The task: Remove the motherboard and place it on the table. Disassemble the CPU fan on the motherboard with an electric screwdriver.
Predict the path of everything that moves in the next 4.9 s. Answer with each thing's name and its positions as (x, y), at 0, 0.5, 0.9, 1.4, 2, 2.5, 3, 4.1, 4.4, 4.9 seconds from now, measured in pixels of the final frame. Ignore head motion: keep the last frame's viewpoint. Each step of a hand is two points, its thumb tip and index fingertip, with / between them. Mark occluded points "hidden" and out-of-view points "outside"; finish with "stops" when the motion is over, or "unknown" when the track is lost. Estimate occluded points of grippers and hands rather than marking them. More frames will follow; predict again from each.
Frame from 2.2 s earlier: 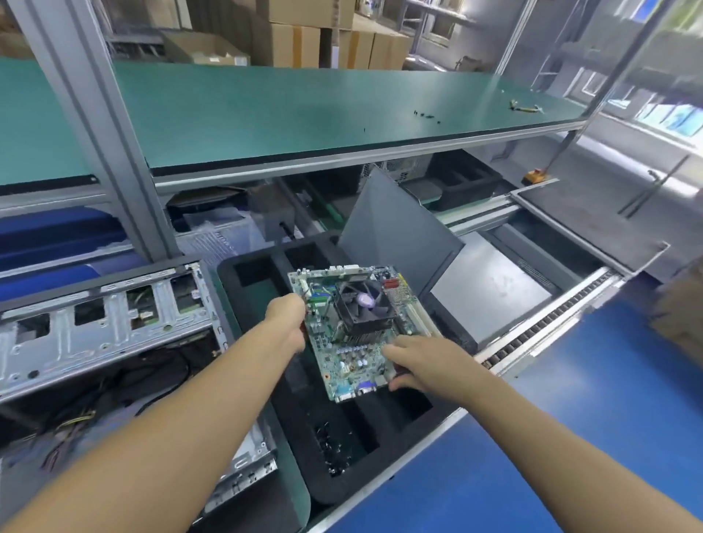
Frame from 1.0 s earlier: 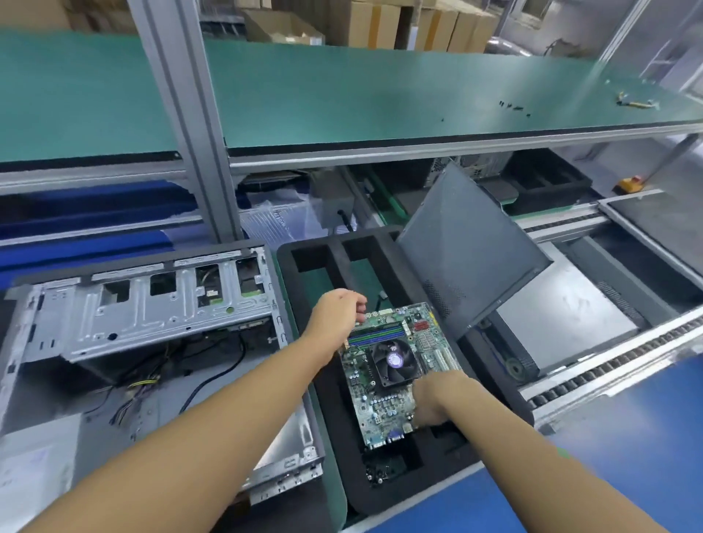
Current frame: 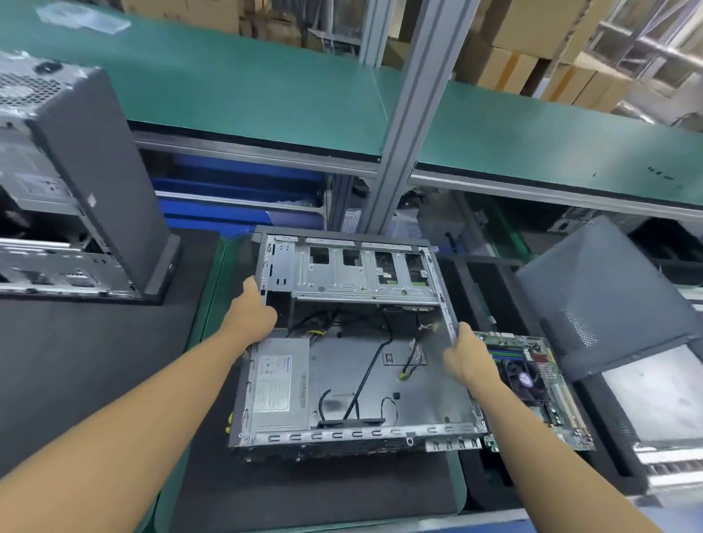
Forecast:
open computer case: (351, 346) (338, 340) (334, 341) (337, 332) (335, 322) (337, 323) (338, 317) (327, 307) (333, 307) (326, 307)
yellow and black screwdriver: (230, 421) (230, 421) (230, 421) (230, 421) (230, 421) (195, 424) (127, 414) hidden hidden hidden
left hand: (261, 313)/(255, 278) (255, 312)/(210, 270) (261, 290)/(255, 246) (251, 256)/(228, 231) (189, 335)/(188, 334) (219, 386)/(202, 371) (159, 332)/(164, 326) (260, 306)/(228, 262) (298, 264)/(276, 235) (286, 258)/(261, 244)
right hand: (455, 353)/(453, 343) (431, 302)/(432, 295) (432, 359)/(465, 337) (409, 378)/(426, 381) (413, 325)/(427, 351) (411, 347)/(424, 339) (412, 322)/(425, 325) (394, 319)/(408, 302) (357, 343)/(395, 321) (383, 335)/(399, 301)

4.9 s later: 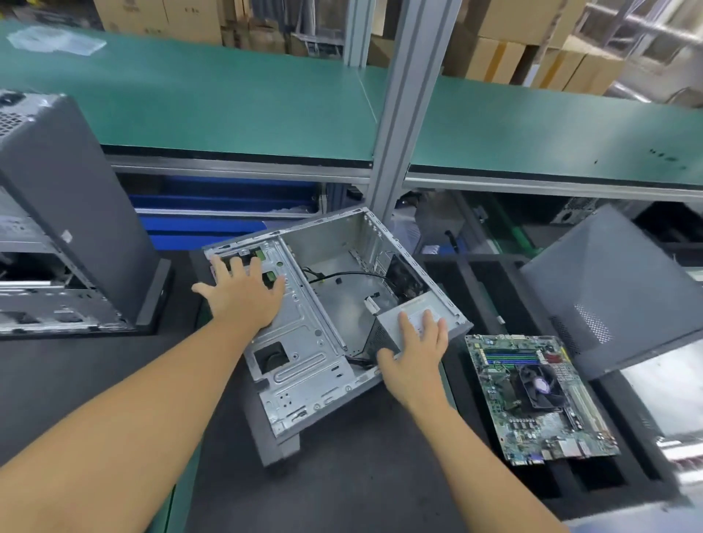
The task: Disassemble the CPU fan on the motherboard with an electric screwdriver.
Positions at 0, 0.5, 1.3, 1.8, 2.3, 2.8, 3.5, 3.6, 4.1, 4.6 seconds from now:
open computer case: (327, 324) (336, 330) (344, 335) (346, 249) (341, 265) (343, 257) (334, 217) stops
left hand: (281, 277)/(254, 263) (263, 285)/(224, 257) (249, 308)/(244, 310) (237, 248)/(247, 234) (231, 309)/(228, 298) (235, 295)/(223, 312) (261, 267)/(231, 295) (284, 288)/(255, 310) (458, 387)/(460, 395) (462, 382)/(463, 388)
right hand: (388, 351)/(403, 313) (395, 347)/(443, 338) (433, 309)/(428, 306) (448, 277)/(440, 258) (423, 330)/(430, 312) (418, 321)/(420, 321) (402, 269)/(421, 286) (404, 289)/(422, 300) (547, 393)/(553, 397) (511, 379)/(554, 380)

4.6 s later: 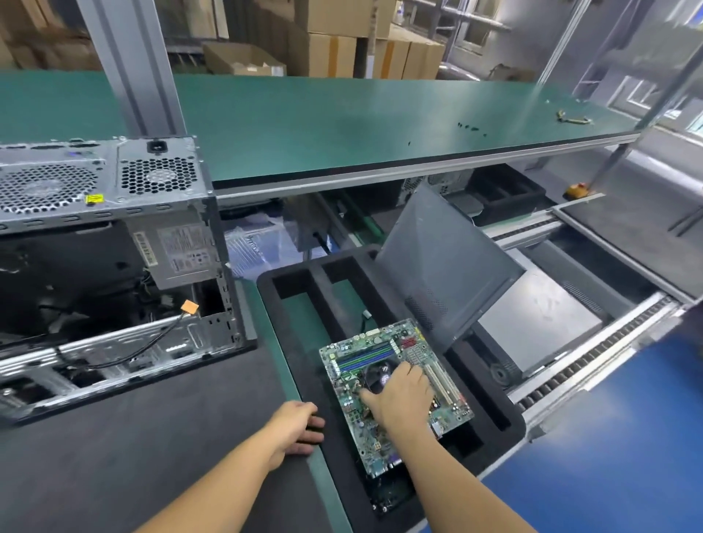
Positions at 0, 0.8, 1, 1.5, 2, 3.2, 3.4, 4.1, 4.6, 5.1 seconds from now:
green motherboard with CPU fan: (393, 393) (243, 473) (182, 531) stops
left hand: (313, 407)/(317, 412) (145, 478)/(160, 474) outside/(84, 526) (61, 504)/(73, 503) (78, 485)/(72, 491) (75, 494)/(70, 500) stops
right hand: (360, 386)/(402, 370) (156, 489)/(225, 454) outside/(161, 514) outside/(153, 515) (188, 441)/(199, 462) (198, 439)/(208, 440) (198, 440)/(210, 441) (194, 440)/(208, 434) (193, 444)/(196, 447) (210, 441)/(218, 438)

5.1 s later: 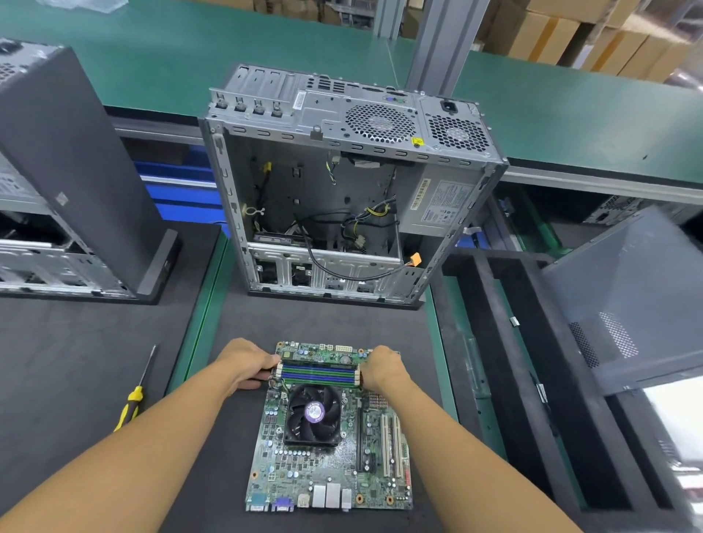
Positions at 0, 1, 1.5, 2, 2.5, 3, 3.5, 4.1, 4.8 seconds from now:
green motherboard with CPU fan: (333, 424) (333, 424) (333, 424) (333, 424) (333, 424) (333, 424) (335, 424) (325, 405) (305, 383)
green RAM stick: (320, 366) (304, 365) (390, 338) (457, 342) (443, 332) stops
left hand: (278, 357)/(272, 363) (267, 360)/(272, 363) (332, 316)/(335, 321) (413, 335)/(417, 333) (410, 340)/(407, 331) (381, 359)/(379, 343) (302, 455)/(350, 377) (300, 424)/(325, 352) (301, 369)/(300, 336)
right hand: (371, 370)/(374, 370) (319, 358)/(318, 355) (398, 336)/(395, 335) (465, 346)/(458, 340) (453, 330)/(459, 327) (424, 345)/(415, 340) (377, 380)/(366, 379) (376, 396)/(363, 395) (320, 373)/(312, 372)

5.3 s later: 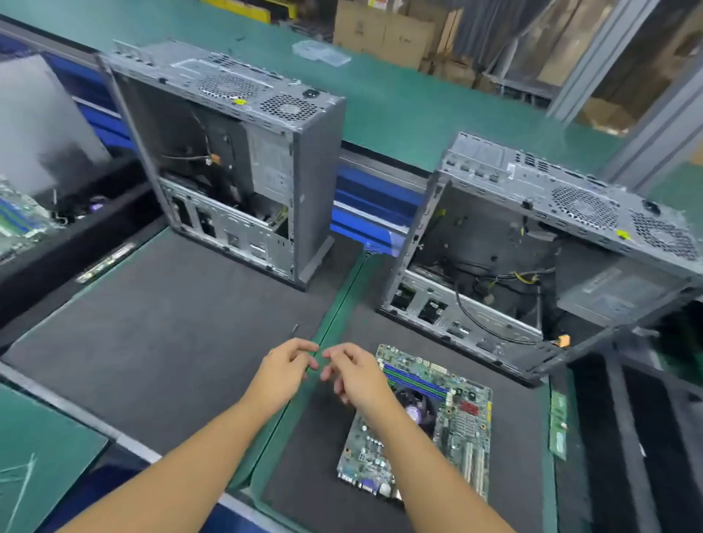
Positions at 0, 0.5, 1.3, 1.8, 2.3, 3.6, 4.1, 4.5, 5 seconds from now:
blue corded electric screwdriver: hidden outside outside outside outside (526, 408) (520, 397) (479, 380) (442, 365)
left hand: (300, 359)/(318, 354) (80, 388)/(101, 379) outside outside (105, 331)/(130, 327) (426, 455)/(428, 387) (422, 459)/(425, 395) (399, 449)/(400, 391) (384, 441)/(386, 387)
right hand: (335, 353)/(324, 359) (91, 385)/(84, 389) outside outside (137, 338)/(148, 325) (473, 357)/(474, 382) (488, 358)/(474, 377) (448, 345)/(435, 365) (423, 340)/(413, 356)

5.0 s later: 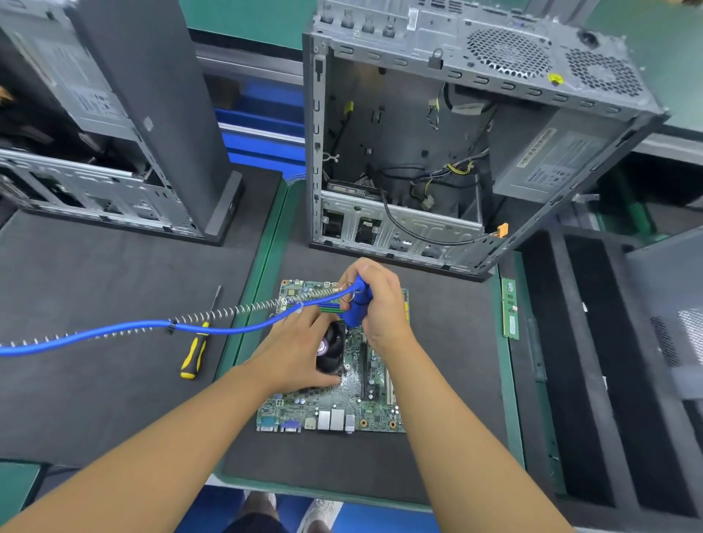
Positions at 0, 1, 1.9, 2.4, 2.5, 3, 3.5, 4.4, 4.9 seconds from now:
right hand: (354, 269)/(347, 289) (349, 281)/(342, 298) (345, 282)/(338, 299) (348, 281)/(341, 296) (350, 279)/(343, 295) (351, 284)/(344, 298) (338, 276)/(333, 296) (347, 283)/(340, 297) (334, 280)/(330, 301)

